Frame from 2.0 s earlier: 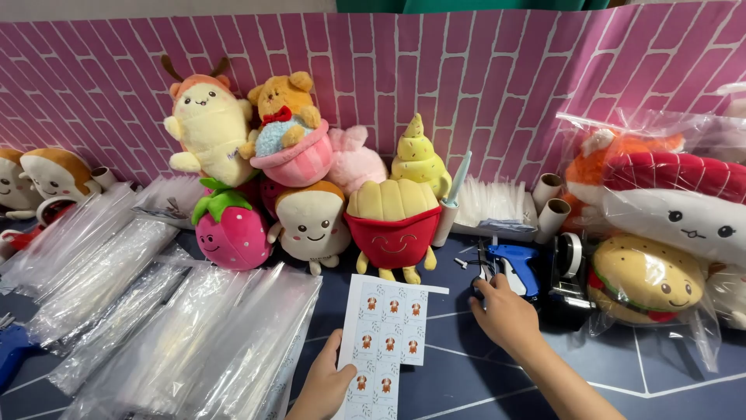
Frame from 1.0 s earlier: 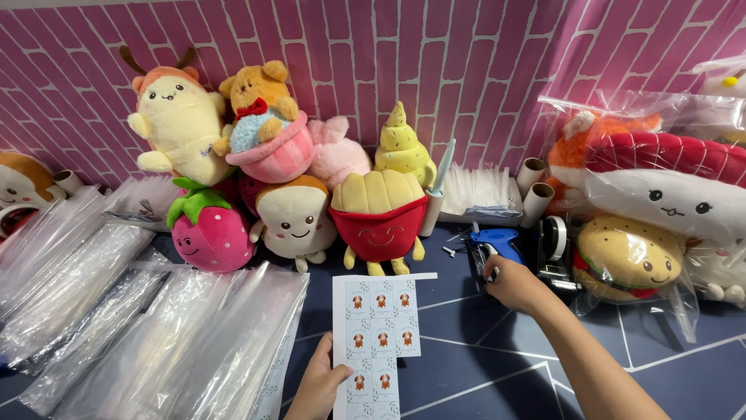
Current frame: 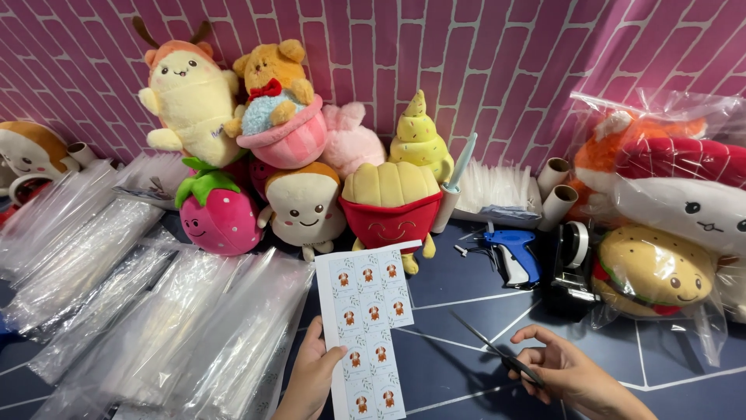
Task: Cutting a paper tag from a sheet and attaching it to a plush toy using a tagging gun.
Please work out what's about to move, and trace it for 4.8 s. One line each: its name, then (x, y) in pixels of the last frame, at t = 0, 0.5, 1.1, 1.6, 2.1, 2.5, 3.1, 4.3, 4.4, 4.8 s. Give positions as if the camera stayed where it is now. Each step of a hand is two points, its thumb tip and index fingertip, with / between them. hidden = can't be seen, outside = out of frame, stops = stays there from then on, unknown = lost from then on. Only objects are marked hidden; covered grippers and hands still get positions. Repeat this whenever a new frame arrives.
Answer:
sheet of printed dog tags: (364, 330) (382, 301) (400, 308) (416, 314) (421, 321) stops
black-handled scissors: (500, 354) (484, 336) (453, 351) stops
left hand: (347, 343)/(347, 317) (361, 321)/(360, 283) (382, 334)/(376, 297) (392, 344)/(388, 304) (398, 353)/(392, 311) stops
right hand: (518, 368)/(512, 343) (485, 364)/(482, 329) (446, 375)/(445, 345) (456, 382)/(447, 348) (447, 380)/(450, 348) (448, 382)/(450, 349) (446, 382)/(449, 351) (440, 383)/(444, 356) stops

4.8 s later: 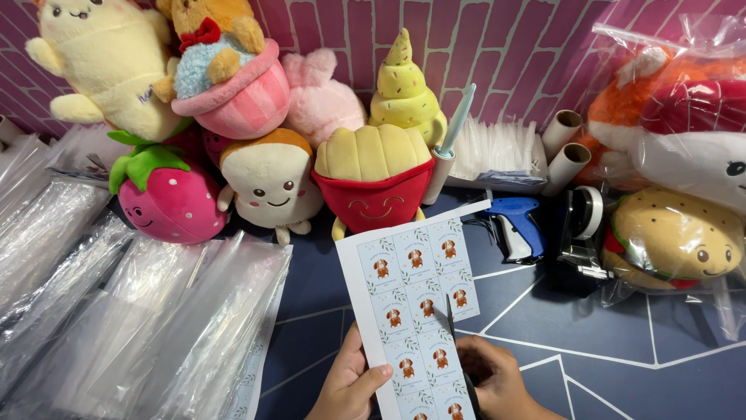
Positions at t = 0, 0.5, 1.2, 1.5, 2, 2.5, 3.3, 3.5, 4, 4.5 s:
sheet of printed dog tags: (411, 321) (412, 322) (411, 322) (412, 323) (412, 324) (412, 324) (431, 333) stops
black-handled scissors: (457, 352) (456, 351) (454, 345) (454, 343) (454, 337) (453, 334) (469, 331) stops
left hand: (390, 362)/(384, 311) (390, 363)/(386, 311) (389, 365)/(385, 312) (390, 366)/(386, 311) (389, 366)/(386, 314) (390, 366)/(385, 312) (405, 380)/(401, 322) stops
right hand: (437, 386)/(441, 354) (437, 384)/(442, 354) (437, 384)/(444, 352) (438, 382)/(445, 354) (438, 381)/(444, 353) (438, 381)/(444, 353) (448, 378)/(456, 342) (446, 379)/(456, 343) (447, 385)/(458, 347) (447, 385)/(459, 351)

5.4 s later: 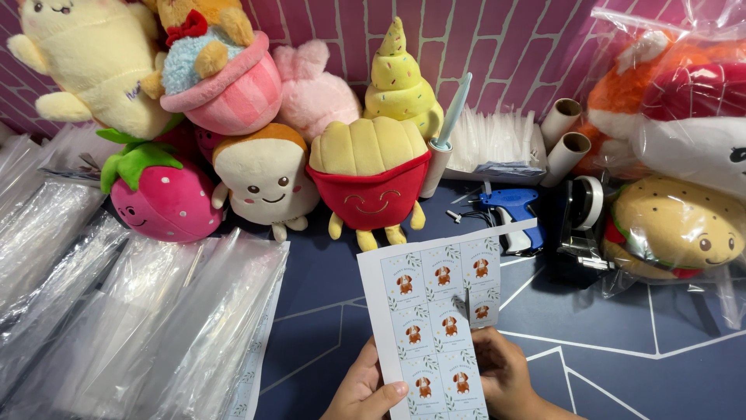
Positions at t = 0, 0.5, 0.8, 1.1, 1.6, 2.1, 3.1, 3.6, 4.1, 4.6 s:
sheet of printed dog tags: (431, 331) (431, 332) (438, 334) (438, 335) (443, 339) (444, 340) (437, 329) (373, 313) (399, 332) (404, 333)
black-handled scissors: (469, 317) (468, 319) (475, 317) (475, 316) (481, 318) (482, 319) (476, 321) (485, 361) (513, 338) (521, 344)
left hand: (407, 381)/(405, 323) (406, 380)/(406, 325) (408, 382)/(409, 324) (410, 384)/(412, 328) (416, 389)/(420, 332) (417, 391)/(419, 335) (410, 366)/(416, 327) (338, 331)/(314, 272) (360, 347)/(350, 287) (361, 351)/(356, 290)
right hand: (447, 375)/(460, 348) (448, 374)/(460, 349) (451, 374)/(463, 340) (454, 369)/(471, 326) (454, 365)/(482, 320) (455, 365)/(483, 324) (453, 362)/(482, 309) (488, 405)/(467, 331) (532, 383)/(492, 316) (539, 392)/(492, 317)

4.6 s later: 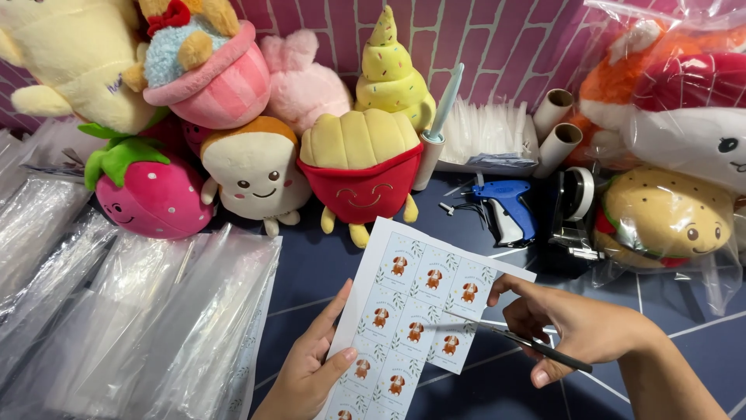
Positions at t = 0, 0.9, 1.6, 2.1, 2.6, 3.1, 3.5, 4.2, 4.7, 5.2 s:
right hand: (530, 384)/(485, 310) (534, 387)/(492, 309) (533, 385)/(489, 308) (531, 383)/(492, 309) (529, 383)/(493, 309) (523, 378)/(495, 308) (522, 374)/(501, 311) (517, 371)/(510, 318) (517, 371)/(527, 325) (515, 369)/(542, 319)

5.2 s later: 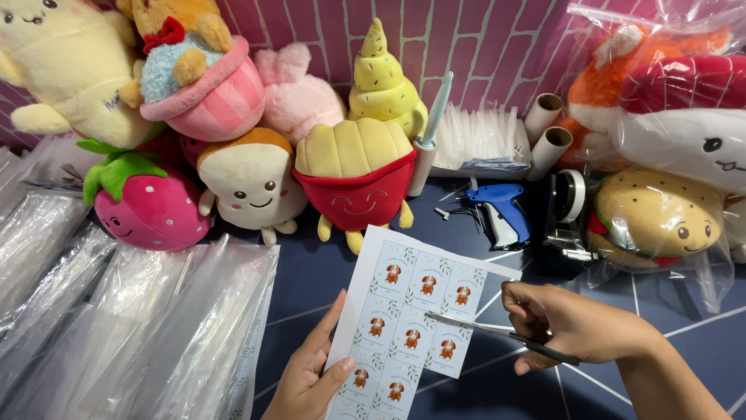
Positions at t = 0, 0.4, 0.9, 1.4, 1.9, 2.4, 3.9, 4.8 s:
sheet of printed dog tags: (394, 333) (399, 335) (399, 336) (398, 336) (405, 339) (401, 336) (369, 338) (391, 330)
black-handled scissors: (502, 333) (498, 337) (496, 335) (495, 336) (494, 339) (498, 338) (498, 306) (503, 304)
small paper dog tag: hidden hidden hidden hidden hidden (453, 349) (417, 323) (435, 326)
left hand: (351, 356)/(340, 295) (356, 358)/(347, 297) (356, 358)/(347, 297) (355, 357)/(347, 296) (362, 360)/(353, 299) (358, 358)/(349, 296) (334, 353)/(319, 297) (360, 350)/(346, 299)
right hand: (510, 372)/(536, 321) (513, 378)/(528, 323) (506, 374)/(531, 320) (510, 377)/(527, 322) (506, 381)/(517, 325) (515, 391)/(505, 337) (510, 347)/(516, 296) (452, 321)/(452, 321)

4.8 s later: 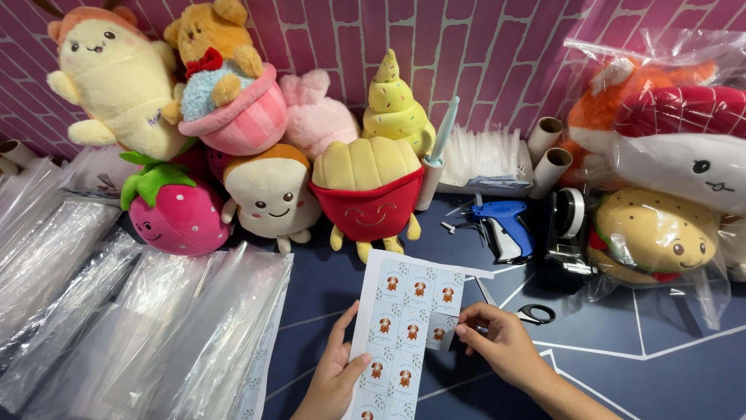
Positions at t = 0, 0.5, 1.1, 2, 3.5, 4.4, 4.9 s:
sheet of printed dog tags: (397, 335) (397, 334) (392, 345) (350, 361) (284, 322) (274, 306) (271, 306)
left hand: (368, 352)/(356, 304) (367, 352)/(354, 305) (367, 348)/(374, 324) (325, 349)/(317, 317) (337, 384)/(312, 339) (326, 352)/(293, 318) (314, 344)/(278, 313)
right hand: (456, 328)/(456, 328) (451, 333)/(453, 338) (445, 346)/(448, 355) stops

